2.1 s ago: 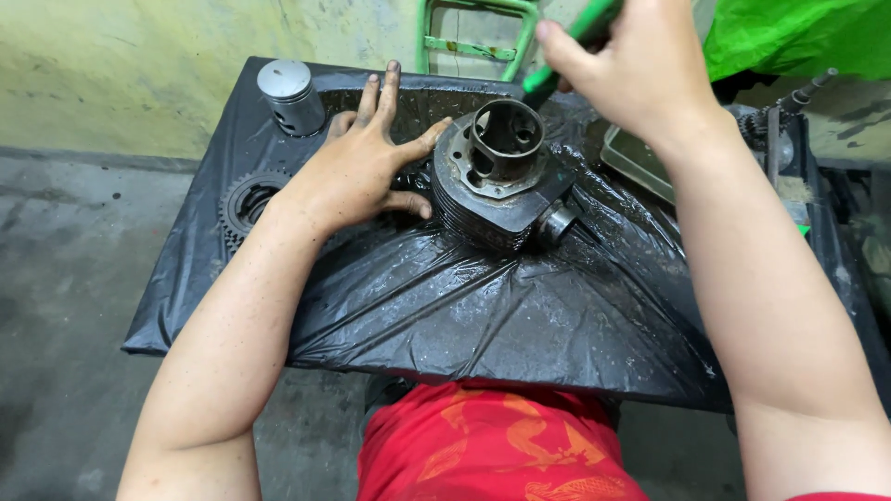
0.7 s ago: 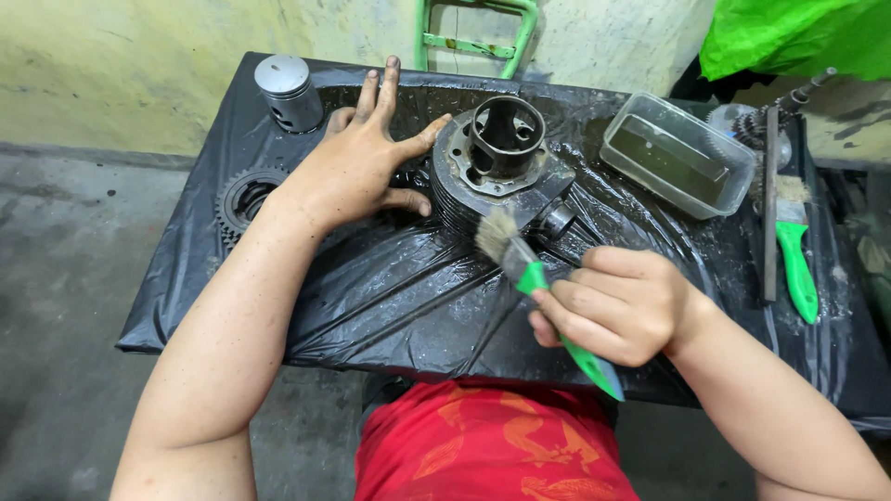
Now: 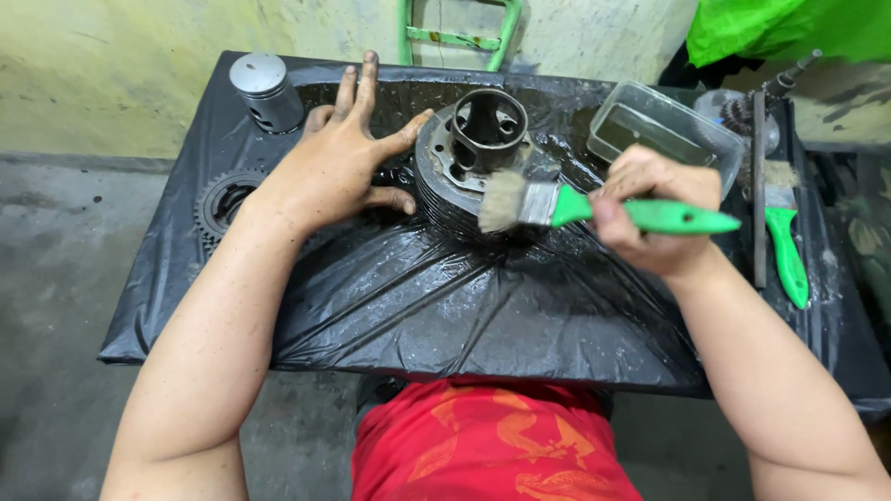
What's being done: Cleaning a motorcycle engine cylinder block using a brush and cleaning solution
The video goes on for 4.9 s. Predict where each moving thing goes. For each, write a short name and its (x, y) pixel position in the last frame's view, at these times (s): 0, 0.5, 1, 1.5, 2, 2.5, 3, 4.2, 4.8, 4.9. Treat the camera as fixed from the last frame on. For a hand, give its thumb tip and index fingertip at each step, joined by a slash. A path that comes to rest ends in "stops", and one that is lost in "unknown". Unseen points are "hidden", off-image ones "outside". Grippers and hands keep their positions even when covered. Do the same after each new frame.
green-handled paintbrush: (601, 210) (621, 208) (584, 243) (564, 262) (591, 239) (622, 192) (610, 213) (653, 143) (641, 196) (613, 218)
right hand: (597, 193)/(608, 201) (611, 181)/(643, 215) (575, 229)/(583, 243) (545, 270)/(567, 267) (563, 236)/(587, 239) (593, 190)/(620, 176) (597, 199)/(623, 208) (640, 140)/(667, 135) (627, 212)/(634, 189) (597, 255)/(608, 211)

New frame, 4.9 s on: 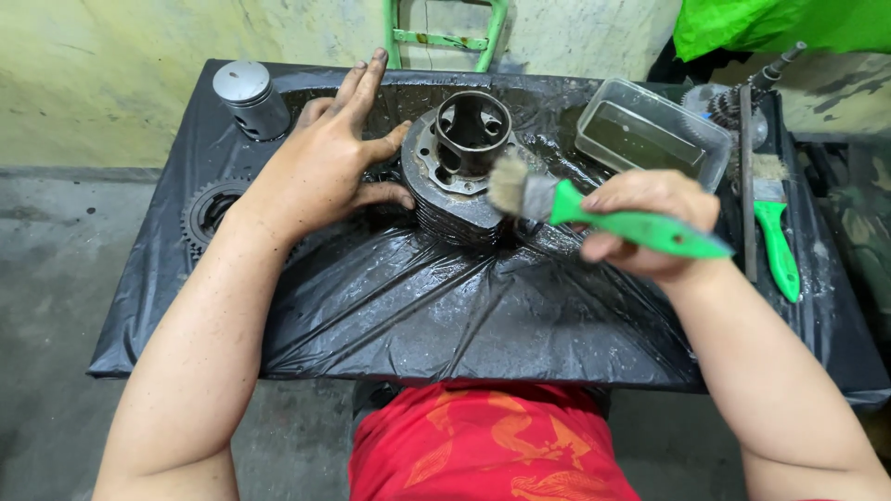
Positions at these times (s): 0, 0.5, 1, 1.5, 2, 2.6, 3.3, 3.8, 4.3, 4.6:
green-handled paintbrush: (601, 216) (665, 161) (661, 167) (583, 282) (524, 308) (512, 292) (635, 163) (623, 171) (585, 222) (598, 193)
right hand: (586, 253)/(596, 209) (665, 137)/(675, 136) (652, 160)/(668, 141) (571, 293)/(575, 285) (505, 317)/(524, 306) (495, 290)/(512, 285) (617, 142)/(644, 147) (597, 151)/(630, 157) (556, 223)/(596, 216) (574, 199)/(603, 189)

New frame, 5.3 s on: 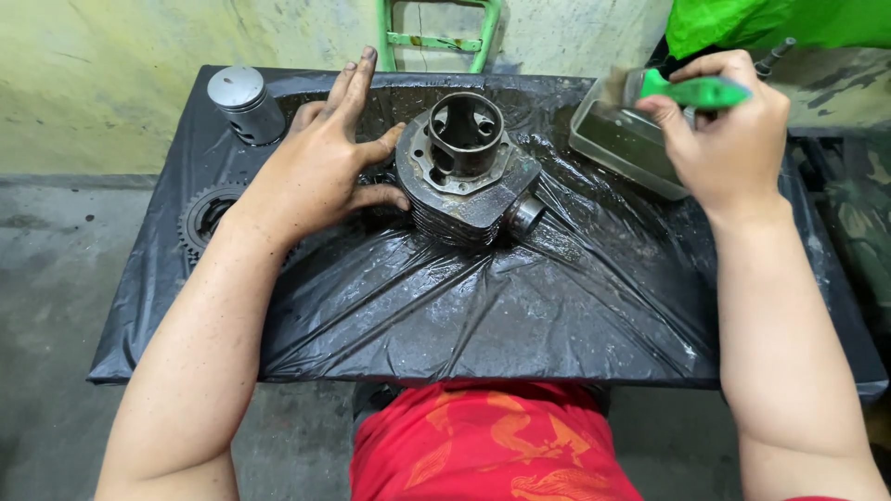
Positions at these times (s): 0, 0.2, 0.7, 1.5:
right hand: (638, 93)/(683, 82) (643, 98)/(662, 86) (651, 83)/(668, 76) (657, 75)/(721, 65)

